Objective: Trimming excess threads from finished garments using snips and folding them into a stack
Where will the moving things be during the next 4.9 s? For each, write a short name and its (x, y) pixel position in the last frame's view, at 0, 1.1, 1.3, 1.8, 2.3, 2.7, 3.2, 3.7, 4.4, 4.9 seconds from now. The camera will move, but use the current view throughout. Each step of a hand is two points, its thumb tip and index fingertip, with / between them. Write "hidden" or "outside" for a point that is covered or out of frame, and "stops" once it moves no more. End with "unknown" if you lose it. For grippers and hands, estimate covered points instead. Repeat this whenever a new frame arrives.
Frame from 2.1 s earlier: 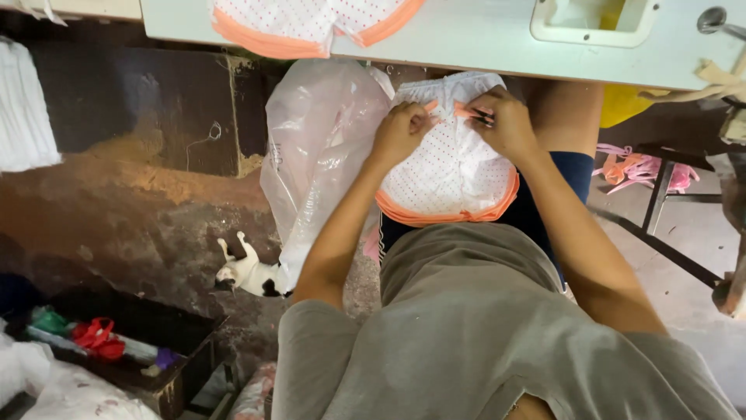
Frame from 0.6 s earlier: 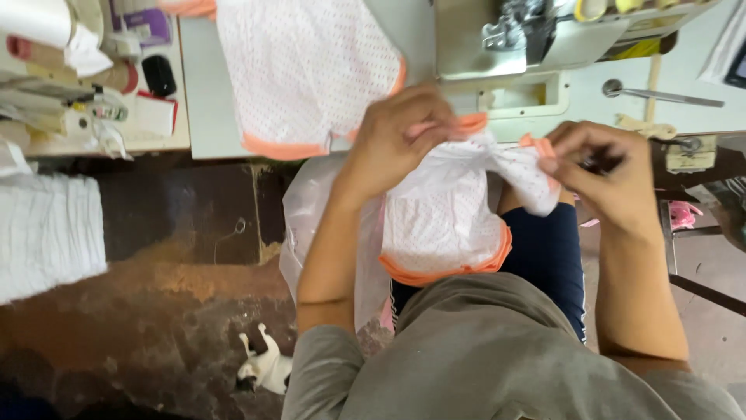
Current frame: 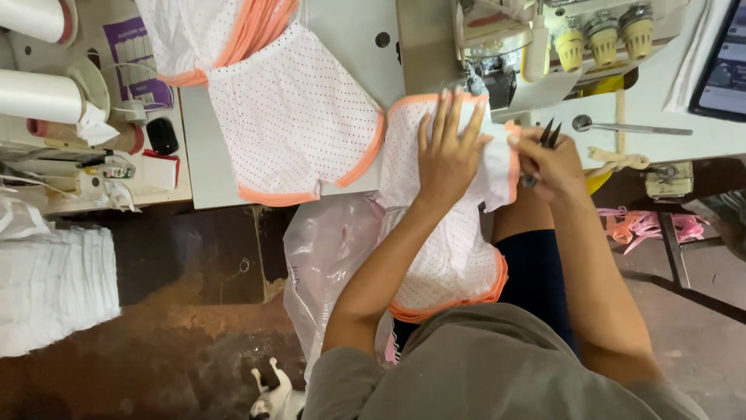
black thread snips: (543, 146) (543, 132) (538, 133) (538, 131) (523, 147) (510, 127) (526, 145) (502, 141) (478, 149) (478, 179)
white dotted shorts with orange trim: (449, 152) (448, 139) (449, 144) (454, 145) (431, 79) (418, 66) (415, 67) (429, 133) (422, 124) (434, 159)
left hand: (490, 135)/(483, 101) (446, 52)/(447, 56) (429, 97)/(431, 90) (433, 171)/(398, 139) (456, 143)/(477, 128) (399, 143)/(433, 100) (392, 74)/(395, 71) (439, 126)/(451, 116) (455, 85)/(458, 68) (431, 126)/(423, 83)
right hand: (511, 140)/(511, 141) (510, 120)/(520, 135) (504, 124)/(509, 132) (516, 118)/(514, 117) (490, 134)/(492, 141) (478, 112)/(489, 133) (507, 120)/(499, 153) (465, 134)/(473, 134) (465, 134)/(462, 134) (457, 179)/(461, 167)

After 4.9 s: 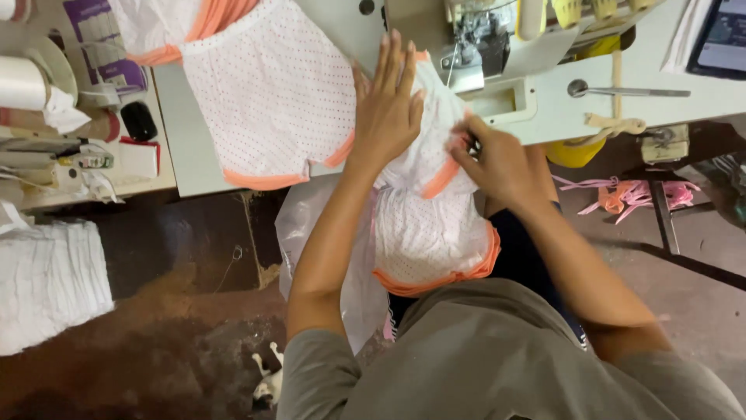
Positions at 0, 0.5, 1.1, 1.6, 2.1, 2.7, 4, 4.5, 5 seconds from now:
black thread snips: (472, 145) (479, 84) (442, 166) (421, 177) (477, 250) (467, 199) (457, 188) (525, 158) (539, 113)
white dotted shorts with orange trim: (425, 128) (430, 140) (277, 140) (278, 93) stops
white dotted shorts with orange trim: (434, 239) (434, 239) (434, 239) (434, 239) (425, 225) (429, 221) (430, 221) (434, 163) (446, 121)
left hand: (421, 91)/(411, 43) (414, 101)/(407, 109) (115, 233)/(119, 228) (290, 215)/(257, 182) (423, 280)/(420, 278) (403, 217)/(401, 221) (412, 205)/(406, 202) (421, 128)/(418, 132) (491, 100)/(474, 67)
right hand: (450, 146)/(454, 134) (459, 86)/(452, 77) (368, 133)/(377, 133) (401, 180)/(391, 173) (471, 268)/(462, 261) (457, 204)/(449, 199) (445, 201)/(441, 193) (476, 166)/(488, 162) (504, 109)/(508, 107)

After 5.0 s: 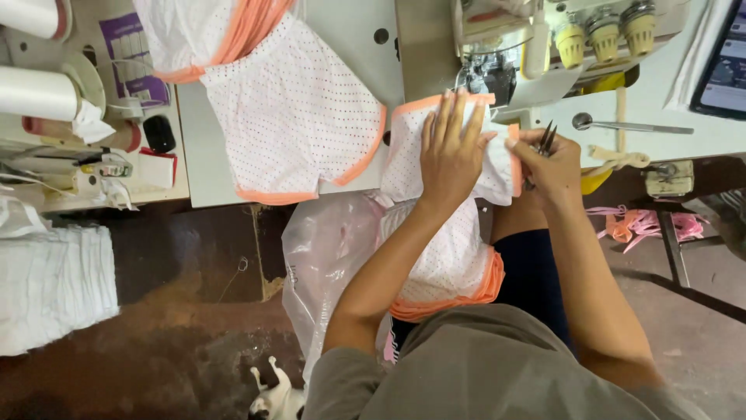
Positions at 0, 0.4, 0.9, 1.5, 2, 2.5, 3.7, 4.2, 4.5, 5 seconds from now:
black thread snips: (543, 147) (538, 138) (535, 129) (538, 122) (520, 134) (506, 121) (515, 134) (458, 122) (467, 154) (467, 110)
white dotted shorts with orange trim: (452, 149) (456, 138) (451, 140) (461, 137) (406, 70) (422, 61) (445, 132) (433, 120) (424, 131) (443, 161)
left hand: (496, 133)/(480, 102) (452, 111)/(458, 78) (450, 44)/(443, 49) (490, 101)/(485, 94) (465, 146)/(481, 104) (406, 126)/(434, 98) (457, 108)/(461, 74) (448, 71)/(452, 78) (414, 92)/(416, 47) (424, 124)/(413, 122)
right hand: (509, 141)/(513, 139) (511, 129)/(511, 137) (507, 121)/(511, 122) (510, 113)/(506, 117) (485, 125)/(484, 129) (474, 106)/(482, 124) (482, 130)/(491, 138) (447, 118)/(445, 120) (453, 152)/(454, 154) (463, 115)/(453, 105)

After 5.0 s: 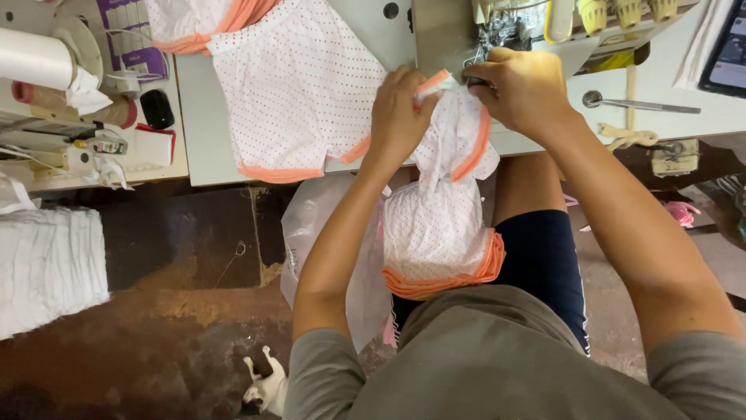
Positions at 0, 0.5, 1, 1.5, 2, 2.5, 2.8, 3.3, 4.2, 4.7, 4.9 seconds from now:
black thread snips: (479, 81) (513, 125) (381, 136) (421, 164) (448, 182) (467, 196) (463, 200) (453, 190) (551, 117) (564, 112) (554, 105)
white dotted shorts with orange trim: (455, 131) (398, 218) (296, 121) (301, 78) stops
white dotted shorts with orange trim: (439, 237) (439, 237) (439, 237) (431, 225) (435, 229) (436, 228) (437, 228) (436, 228) (453, 131) (463, 115) (461, 113)
left hand: (436, 93)/(425, 91) (385, 240)/(388, 186) (230, 179)/(235, 166) (424, 296)/(423, 278) (411, 283)/(412, 281) (401, 217)/(407, 218) (417, 213)/(411, 213) (418, 210)/(414, 208) (457, 90)/(472, 76) (459, 89)/(475, 54) (461, 60)/(471, 35)
right hand: (476, 85)/(466, 74) (472, 153)/(470, 135) (360, 129)/(346, 128) (481, 266)/(465, 259) (490, 257)/(481, 253) (461, 201)/(455, 199) (443, 209)/(450, 206) (445, 205)/(443, 197) (509, 117)/(515, 115) (524, 103)/(533, 106) (518, 95)/(526, 99)

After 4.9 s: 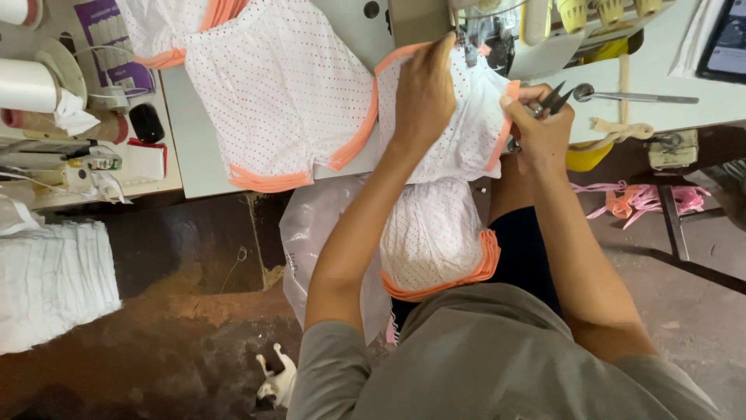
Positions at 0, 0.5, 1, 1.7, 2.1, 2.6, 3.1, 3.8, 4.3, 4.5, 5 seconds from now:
black thread snips: (544, 107) (538, 103) (543, 99) (523, 113) (518, 108) (528, 121) (503, 113) (441, 95) (469, 134) (466, 83) (505, 203)
white dotted shorts with orange trim: (449, 117) (444, 119) (446, 114) (417, 62) (392, 46) (403, 46) (429, 116) (418, 96) (424, 132) (429, 137) (435, 239)
left hand: (445, 64)/(453, 37) (418, 35)/(442, 27) (472, 96)/(451, 68) (423, 132)/(451, 113) (388, 111)/(417, 66) (383, 23)/outside (446, 82)/(457, 47) (441, 37)/(451, 28) (424, 102)/(404, 55) (415, 90)/(406, 92) (436, 262)/(433, 255)
right hand: (506, 97)/(515, 102) (500, 95)/(508, 97) (511, 83)/(513, 100) (484, 103)/(486, 112) (478, 91)/(493, 116) (499, 100)/(497, 124) (461, 108)/(468, 120) (441, 96)/(433, 85) (455, 145)/(453, 119) (461, 89)/(459, 72) (477, 231)/(482, 227)

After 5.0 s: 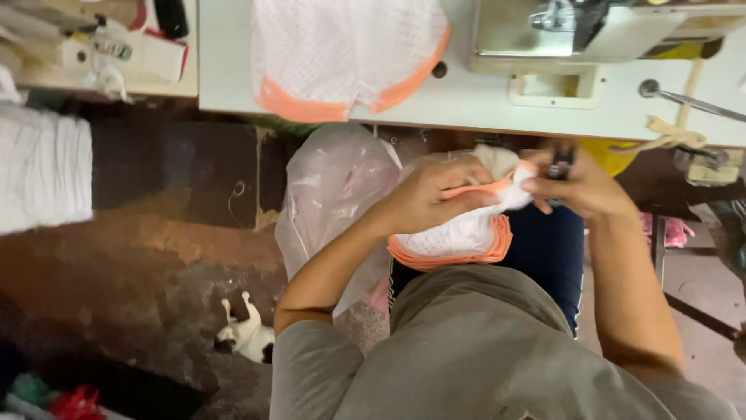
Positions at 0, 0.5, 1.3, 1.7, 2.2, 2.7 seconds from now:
black thread snips: (561, 166) (506, 97) (498, 214) (497, 235) (479, 237) hidden
white dotted shorts with orange trim: (484, 187) (321, 61) (336, 105) (336, 105) hidden hidden
white dotted shorts with orange trim: (449, 237) (449, 237) (449, 237) (449, 201) stops
left hand: (494, 201)/(490, 195) (171, 84)/(184, 77) (395, 169)/(389, 175) (407, 226)/(410, 211) (427, 257)/(425, 251) (414, 242)/(426, 251)
right hand: (523, 190)/(528, 187) (455, 55)/(437, 74) (496, 248)/(488, 228) (482, 251)/(477, 239) (470, 254)/(471, 251) (479, 243)/(466, 236)

